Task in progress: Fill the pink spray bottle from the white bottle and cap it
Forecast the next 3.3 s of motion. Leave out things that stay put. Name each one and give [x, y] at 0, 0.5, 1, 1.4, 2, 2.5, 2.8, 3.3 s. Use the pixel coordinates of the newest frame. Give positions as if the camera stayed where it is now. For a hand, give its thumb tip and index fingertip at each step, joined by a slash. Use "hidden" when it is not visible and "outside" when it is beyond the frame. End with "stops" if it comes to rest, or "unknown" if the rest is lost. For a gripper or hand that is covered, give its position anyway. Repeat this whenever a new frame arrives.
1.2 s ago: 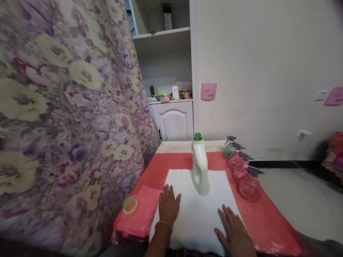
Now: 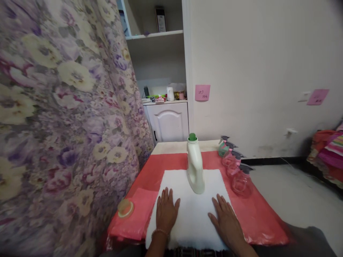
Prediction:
left hand: [177, 200]/[171, 190] [177, 200]/[170, 191] [176, 200]/[170, 191] [176, 200]/[170, 191] [176, 200]/[170, 191] [172, 203]/[170, 194] [175, 218]/[166, 205] [174, 218]/[167, 205]

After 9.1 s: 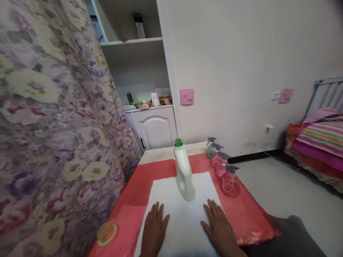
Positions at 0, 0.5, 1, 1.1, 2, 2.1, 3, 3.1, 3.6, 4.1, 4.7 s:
right hand: [203, 221]/[205, 206] [204, 221]/[205, 206] [186, 189]/[187, 178] [182, 184]/[183, 179] [176, 188]/[179, 185] [175, 188]/[178, 185] [176, 191]/[178, 187] [177, 191]/[178, 187] [205, 216]/[202, 205] [206, 219]/[207, 206] [202, 213]/[206, 198]

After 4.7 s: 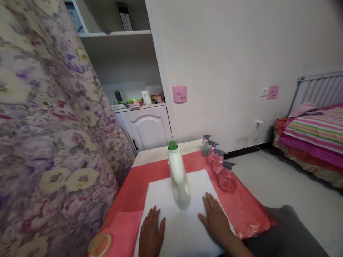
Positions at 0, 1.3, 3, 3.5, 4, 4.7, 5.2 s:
right hand: [201, 213]/[204, 197] [203, 222]/[206, 204] [204, 231]/[206, 213] stops

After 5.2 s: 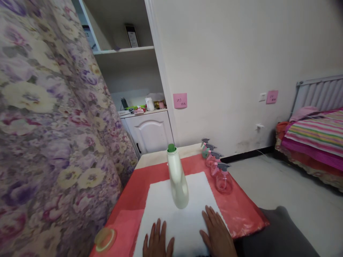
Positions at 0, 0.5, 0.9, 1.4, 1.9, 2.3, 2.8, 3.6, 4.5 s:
left hand: [167, 238]/[165, 223] [166, 238]/[164, 223] [167, 238]/[164, 223] [167, 239]/[165, 223] [167, 238]/[165, 223] [167, 238]/[165, 223] [168, 239]/[165, 223] [168, 239]/[165, 223] [182, 239]/[181, 227]

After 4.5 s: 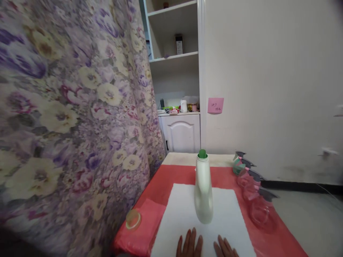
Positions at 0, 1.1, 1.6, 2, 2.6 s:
left hand: [200, 251]/[201, 238] outside/[204, 235] outside/[197, 237] outside/[196, 236] outside/[178, 236]

